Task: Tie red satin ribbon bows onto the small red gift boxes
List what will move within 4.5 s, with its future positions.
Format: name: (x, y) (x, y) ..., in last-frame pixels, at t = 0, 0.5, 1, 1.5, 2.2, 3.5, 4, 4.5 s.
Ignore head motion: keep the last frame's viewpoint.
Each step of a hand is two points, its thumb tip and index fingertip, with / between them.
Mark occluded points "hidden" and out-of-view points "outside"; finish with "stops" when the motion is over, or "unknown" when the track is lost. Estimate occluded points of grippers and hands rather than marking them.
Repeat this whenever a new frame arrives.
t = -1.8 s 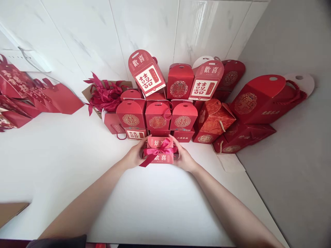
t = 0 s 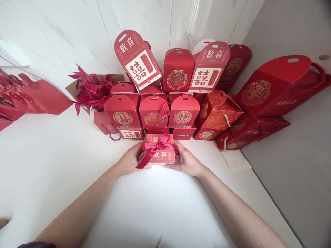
small red gift box with satin bow: (159, 150) (160, 152) (160, 153) (160, 153) (160, 153) (161, 161) (161, 154) (160, 147)
right hand: (167, 168)/(168, 138) (173, 164)/(167, 141) (174, 165)/(166, 141) (174, 164)/(166, 141) (174, 163)/(167, 141) (176, 158)/(176, 160) (174, 158)/(174, 161) (177, 149)/(177, 152)

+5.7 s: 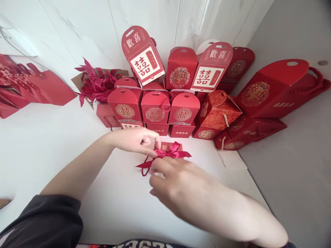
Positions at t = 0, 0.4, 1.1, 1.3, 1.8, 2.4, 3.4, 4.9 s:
small red gift box with satin bow: (169, 152) (168, 159) (164, 162) (163, 163) (166, 165) (165, 164) (160, 155) (159, 154)
left hand: (158, 155)/(158, 151) (161, 151)/(145, 155) (166, 156)/(146, 148) (164, 166)/(148, 155) (158, 174)/(146, 158) (152, 171)/(143, 156) (151, 145)/(139, 150) (156, 145)/(140, 153)
right hand: (153, 192)/(155, 195) (145, 189)/(146, 180) unknown

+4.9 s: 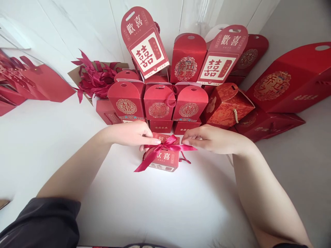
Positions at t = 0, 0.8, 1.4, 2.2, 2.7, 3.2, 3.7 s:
left hand: (161, 143)/(143, 151) (157, 146)/(144, 149) (158, 142)/(146, 147) (160, 152)/(145, 144) (157, 158)/(149, 149) (158, 157)/(144, 145) (162, 145)/(159, 146)
right hand: (185, 142)/(186, 148) (179, 134)/(174, 135) (166, 150)/(165, 149) (173, 139)/(176, 141) (172, 137)/(171, 141) (168, 135)/(171, 143) (182, 142)/(192, 147)

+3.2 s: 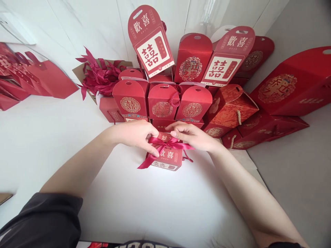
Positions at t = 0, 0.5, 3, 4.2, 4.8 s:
small red gift box with satin bow: (167, 152) (167, 153) (173, 148) stops
left hand: (161, 156)/(147, 143) (165, 144)/(162, 145) (163, 163)/(169, 128) (161, 154)/(150, 147) (165, 140)/(151, 151)
right hand: (172, 134)/(174, 142) (185, 141)/(195, 146) unknown

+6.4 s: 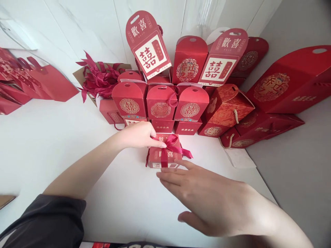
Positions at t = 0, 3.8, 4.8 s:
small red gift box with satin bow: (165, 152) (12, 97) (12, 97)
right hand: (180, 218)/(168, 193) (171, 137)/(172, 142) (170, 135)/(171, 141)

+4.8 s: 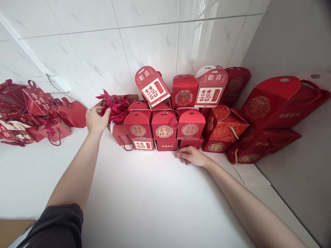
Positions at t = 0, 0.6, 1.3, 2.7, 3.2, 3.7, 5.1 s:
red satin ribbon: hidden hidden hidden (179, 171) (175, 166) (177, 175) (184, 177)
left hand: (111, 112)/(104, 109) (111, 102)/(109, 106) unknown
right hand: (177, 154)/(179, 159) (177, 154)/(179, 159) (177, 156)/(179, 161) (186, 154)/(186, 153) (185, 154)/(184, 152) (181, 164)/(178, 165) (185, 161)/(184, 184)

